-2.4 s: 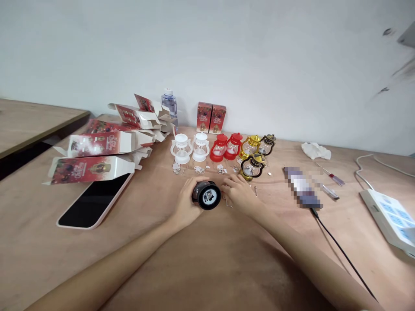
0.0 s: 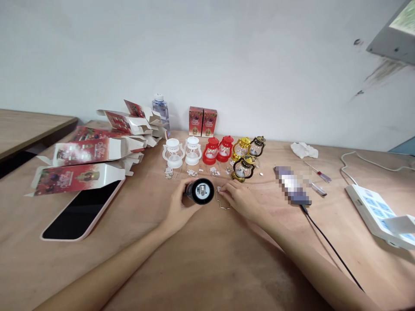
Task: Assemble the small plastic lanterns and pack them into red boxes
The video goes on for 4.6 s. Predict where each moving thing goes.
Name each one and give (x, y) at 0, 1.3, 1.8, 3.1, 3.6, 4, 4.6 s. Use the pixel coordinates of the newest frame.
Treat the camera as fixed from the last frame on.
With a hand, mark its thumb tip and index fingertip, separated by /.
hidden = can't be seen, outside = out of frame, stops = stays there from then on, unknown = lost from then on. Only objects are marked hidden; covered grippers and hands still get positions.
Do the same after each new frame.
small white battery cover: (220, 188) (205, 192) (206, 195) (205, 195) (205, 194) (207, 194) (209, 197)
right hand: (221, 191)/(221, 193) (213, 197)/(204, 193) (211, 199)/(209, 200) (209, 203)/(206, 206) (211, 199)/(208, 204) (213, 200)/(208, 204) (206, 200)/(208, 185)

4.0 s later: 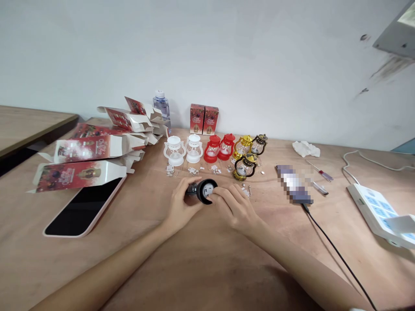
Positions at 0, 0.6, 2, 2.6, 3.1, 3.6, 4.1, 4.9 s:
black plastic lantern: (204, 191) (206, 193) (206, 193) (204, 191) (204, 191) (204, 192) (200, 190) (187, 182)
metal wire lantern handle: (226, 201) (226, 201) (226, 201) (226, 201) (226, 201) hidden hidden (215, 202)
left hand: (207, 198)/(202, 181) (209, 201)/(205, 183) (209, 200)/(204, 185) (205, 198)/(202, 182) (206, 198)/(202, 183) (205, 198)/(202, 183) (202, 196)/(199, 181) (191, 182)/(177, 174)
right hand: (215, 198)/(210, 202) (207, 198)/(209, 183) (208, 208)/(209, 195) (223, 192)/(225, 193) (228, 180)/(222, 182) (219, 193)/(211, 191) (207, 205)/(201, 183) (219, 204)/(222, 210)

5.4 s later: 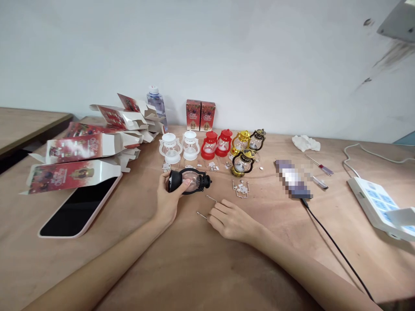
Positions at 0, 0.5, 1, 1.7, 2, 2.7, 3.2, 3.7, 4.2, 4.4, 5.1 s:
black plastic lantern: (189, 181) (198, 187) (198, 187) (200, 195) (200, 196) (199, 188) (190, 187) (204, 196) (212, 197) (209, 193) (231, 200)
metal wire lantern handle: (207, 206) (226, 196) (226, 197) (225, 201) (224, 202) (226, 189) (203, 183) (221, 194) (230, 194) (215, 190) hidden
left hand: (189, 179)/(176, 175) (196, 183)/(192, 179) (195, 181)/(195, 179) (196, 188)/(194, 184) (197, 190)/(192, 183) (196, 189)/(187, 181) (187, 185)/(178, 183) (193, 192)/(197, 192) (213, 205)/(199, 197) (207, 200)/(193, 192) (194, 201)/(191, 189)
right hand: (210, 217)/(214, 223) (230, 188)/(230, 194) (233, 189)/(234, 196) (229, 191)/(232, 199) (227, 191)/(231, 199) (233, 191)/(227, 190) (199, 248)/(188, 221) (221, 212)/(229, 196) (235, 210)/(234, 212) (225, 222)/(220, 205) (224, 203)/(227, 191)

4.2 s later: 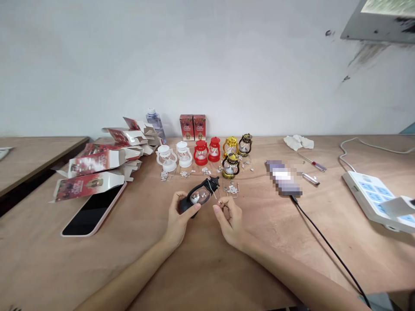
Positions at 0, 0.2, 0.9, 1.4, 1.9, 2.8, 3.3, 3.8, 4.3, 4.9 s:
black plastic lantern: (198, 197) (195, 194) (216, 199) (215, 194) stops
red cardboard lantern box: (88, 186) (88, 186) (88, 186) (86, 188) (169, 196) (177, 204) (174, 209) (166, 206) (165, 215) (178, 205)
metal wire lantern handle: (215, 194) (202, 191) hidden hidden hidden hidden hidden hidden hidden hidden
left hand: (199, 204)/(188, 198) (194, 200)/(183, 194) (183, 201)/(180, 191) (102, 187)/(99, 177) (175, 217)/(161, 204) unknown
right hand: (216, 206)/(216, 209) (208, 217)/(202, 203) (210, 202)/(214, 192) (217, 211)/(228, 195) (194, 239)/(183, 231) (199, 233)/(191, 243) (202, 235)/(208, 240) (203, 231)/(195, 219) (193, 234)/(202, 230) (208, 223)/(195, 227)

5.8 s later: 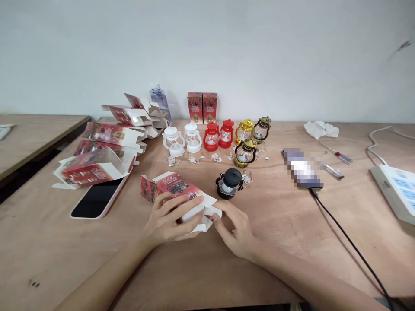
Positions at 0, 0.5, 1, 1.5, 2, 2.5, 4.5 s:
red cardboard lantern box: (180, 197) (181, 197) (181, 198) (180, 199) (183, 201) (188, 193) (191, 198)
left hand: (202, 224)/(200, 216) (204, 233)/(203, 208) (193, 222)/(204, 215) (194, 220)/(196, 222) (198, 228)/(199, 230) (200, 215)/(210, 216) unknown
right hand: (217, 216)/(206, 209) (212, 222)/(205, 208) (214, 224)/(208, 210) (220, 221)/(206, 217) (205, 229)/(209, 223) (208, 220)/(214, 218) (197, 245)/(196, 255)

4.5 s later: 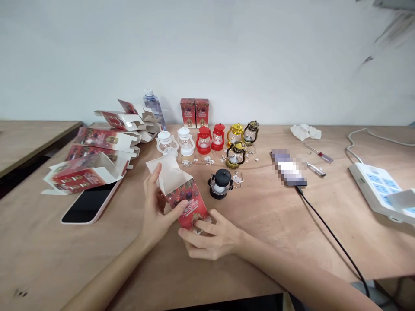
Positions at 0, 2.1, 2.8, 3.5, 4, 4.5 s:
black plastic lantern: (220, 183) (188, 174) hidden hidden hidden hidden
red cardboard lantern box: (184, 199) (187, 188) (187, 203) (182, 206) (202, 175) (223, 106)
right hand: (190, 244)/(189, 253) (186, 183)/(181, 173) (189, 185)/(194, 139) (193, 204)/(172, 197) (213, 183)/(199, 157) (223, 110)/(225, 94)

